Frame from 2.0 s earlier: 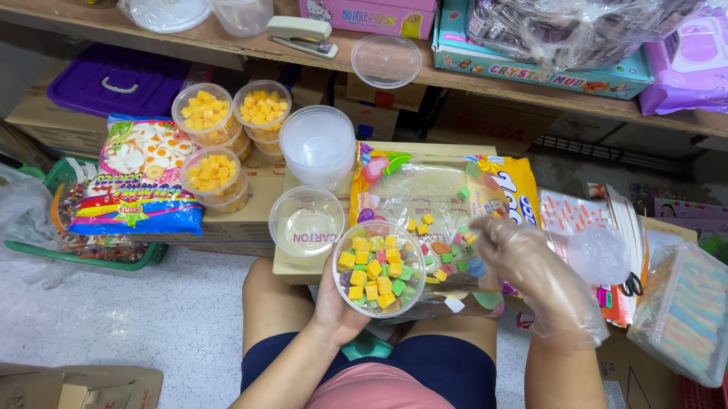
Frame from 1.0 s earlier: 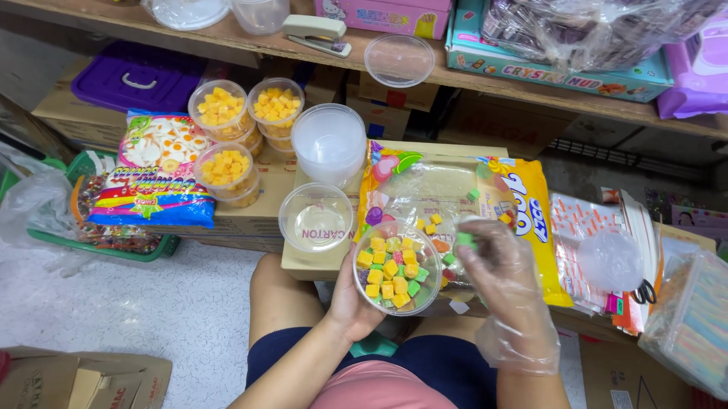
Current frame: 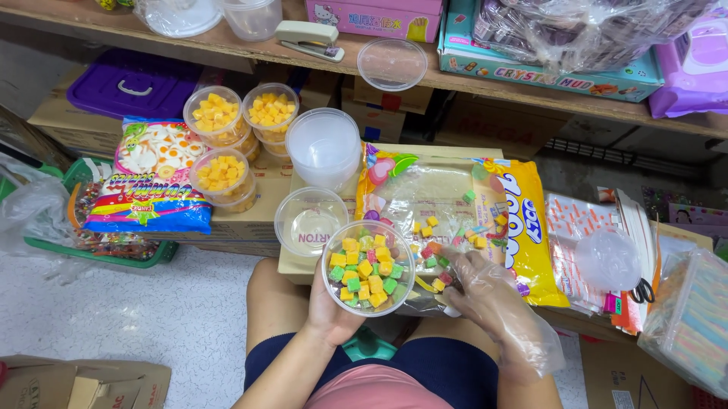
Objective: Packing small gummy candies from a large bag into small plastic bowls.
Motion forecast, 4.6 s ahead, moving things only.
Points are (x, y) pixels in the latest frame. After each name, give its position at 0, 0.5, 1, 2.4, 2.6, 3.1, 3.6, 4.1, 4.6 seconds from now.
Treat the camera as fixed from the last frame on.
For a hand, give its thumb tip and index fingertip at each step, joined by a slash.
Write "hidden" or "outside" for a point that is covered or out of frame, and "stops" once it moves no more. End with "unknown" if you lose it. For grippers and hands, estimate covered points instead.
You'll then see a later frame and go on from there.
clear plastic bowl of mixed gummies: (367, 268) (381, 271) (386, 273) (389, 275) (372, 271) (364, 265) (376, 268) (391, 276) (372, 270)
bunch of yellow gummy cubes: (425, 227) (425, 227) (425, 227) hidden hidden (421, 221) (432, 213) hidden hidden
left hand: (336, 247)/(378, 237) (339, 250)/(380, 237) (343, 252)/(382, 238) (346, 258)/(384, 244) (339, 256)/(378, 242) stops
right hand: (446, 289)/(434, 247) (471, 241)/(474, 234) (472, 232)/(459, 226) (503, 210)/(455, 185) (462, 220)/(453, 209) (429, 220)/(421, 220) (432, 219)/(428, 207) (416, 262)/(394, 262) (447, 266)/(438, 252)

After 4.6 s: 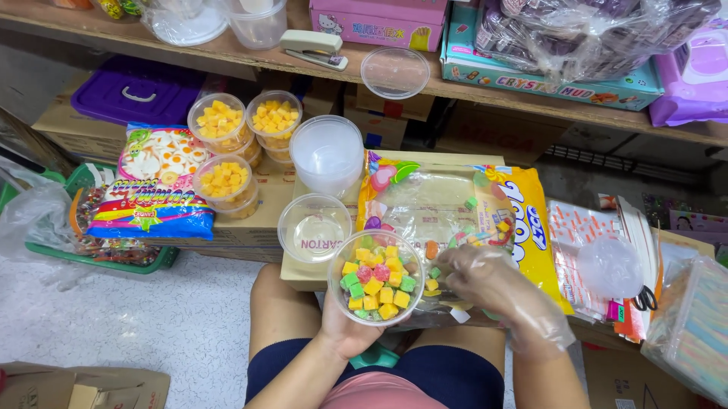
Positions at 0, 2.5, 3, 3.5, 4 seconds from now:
left hand: (341, 259)/(380, 245) (330, 255)/(372, 239) (330, 260)/(372, 244) (324, 260)/(371, 246) (319, 263)/(366, 247)
right hand: (450, 274)/(441, 260) (462, 209)/(458, 204) (449, 245)/(425, 231) (502, 253)/(527, 205) (516, 202)/(508, 166)

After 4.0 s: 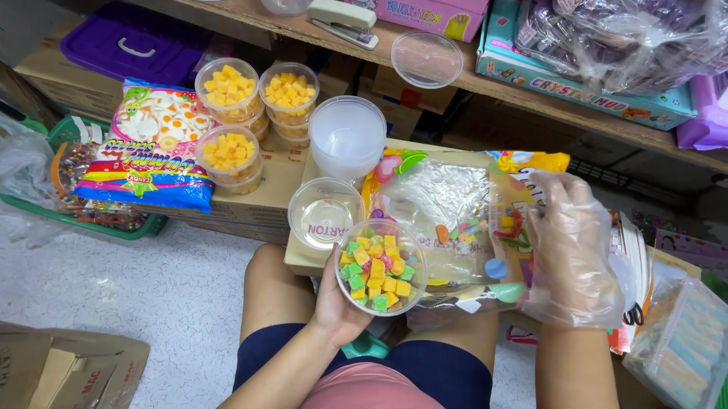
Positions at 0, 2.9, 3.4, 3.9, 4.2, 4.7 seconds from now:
clear plastic bowl of mixed gummies: (381, 268) hidden hidden (377, 277) (388, 284) (390, 284)
large yellow candy bag: (466, 227) (481, 221) stops
right hand: (544, 209)/(542, 172) (420, 249)/(414, 256) (482, 198)/(469, 190) (486, 208)/(485, 214) (455, 223)/(467, 228) (465, 242)/(471, 243)

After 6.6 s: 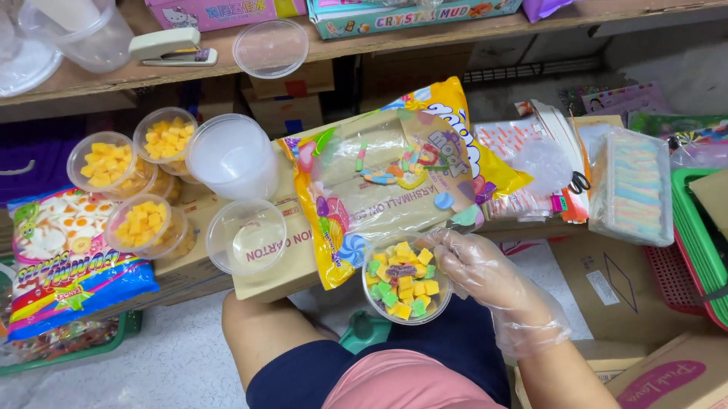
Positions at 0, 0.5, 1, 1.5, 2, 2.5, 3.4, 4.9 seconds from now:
clear plastic bowl of mixed gummies: (406, 279) (393, 289) (360, 304) (367, 283) (377, 266) (370, 275) (354, 282) (352, 273)
red gummy worm: hidden hidden hidden hidden (371, 238) (362, 252) (339, 258) (337, 250)
blue and orange gummy worm: (379, 177) (379, 177) (379, 177) (379, 177) (379, 177) (374, 191) (350, 269) (347, 260)
right hand: (438, 246)/(421, 244) (419, 251)/(404, 246) (445, 196)/(419, 176) (419, 175)/(423, 169) (383, 222)/(367, 219) (379, 201)/(384, 190) (422, 157)/(411, 149) (365, 193)/(352, 182)

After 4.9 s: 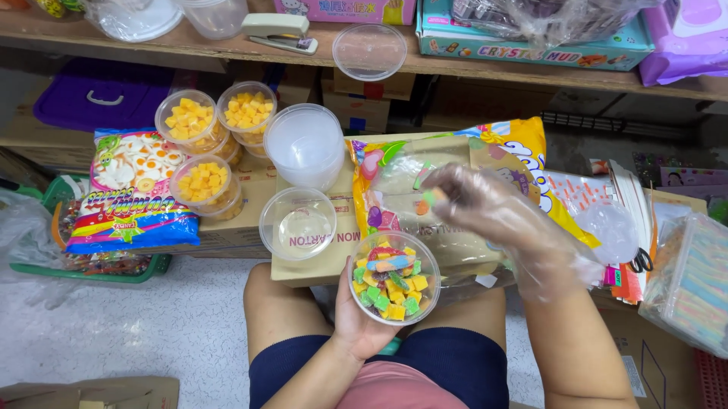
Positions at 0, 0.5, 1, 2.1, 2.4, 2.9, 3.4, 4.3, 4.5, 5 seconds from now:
clear plastic bowl of mixed gummies: (394, 278) (395, 279) (379, 280) (388, 283) (406, 269) (403, 263) (379, 273) (317, 315) (284, 324) (157, 368)
empty clear plastic bowl: (298, 224) (298, 224) (298, 224) (298, 224) (298, 224) (298, 224) (298, 224) (298, 224) (298, 224) (250, 203)
blue and orange gummy worm: (390, 264) (390, 295) (373, 298) (382, 300) (399, 284) (401, 279) (372, 292) (313, 333) (283, 342) (166, 382)
blue and orange gummy worm: (439, 195) (400, 270) (392, 272) (401, 276) (421, 266) (407, 265) (393, 265) (334, 303) (299, 307) (171, 347)
green and pink gummy worm: (419, 177) (419, 177) (419, 177) (446, 222) (407, 247) (375, 265) (349, 267) (294, 313) (251, 330) (107, 390)
left hand: (351, 258)/(406, 248) (353, 257)/(397, 247) (351, 262)/(393, 249) (358, 259)/(404, 248) (366, 243)/(409, 232) (361, 231)/(411, 232) (339, 243)/(389, 236) (286, 291)/(335, 266) (249, 306)/(299, 272) (108, 373)/(164, 315)
right hand: (436, 205)/(424, 192) (413, 284)/(405, 267) (454, 168)/(438, 168) (502, 220)/(488, 210) (422, 247)/(417, 239) (420, 259)/(418, 259) (467, 237)/(439, 232) (412, 334)/(391, 305) (377, 292)/(360, 267) (287, 228)/(288, 225)

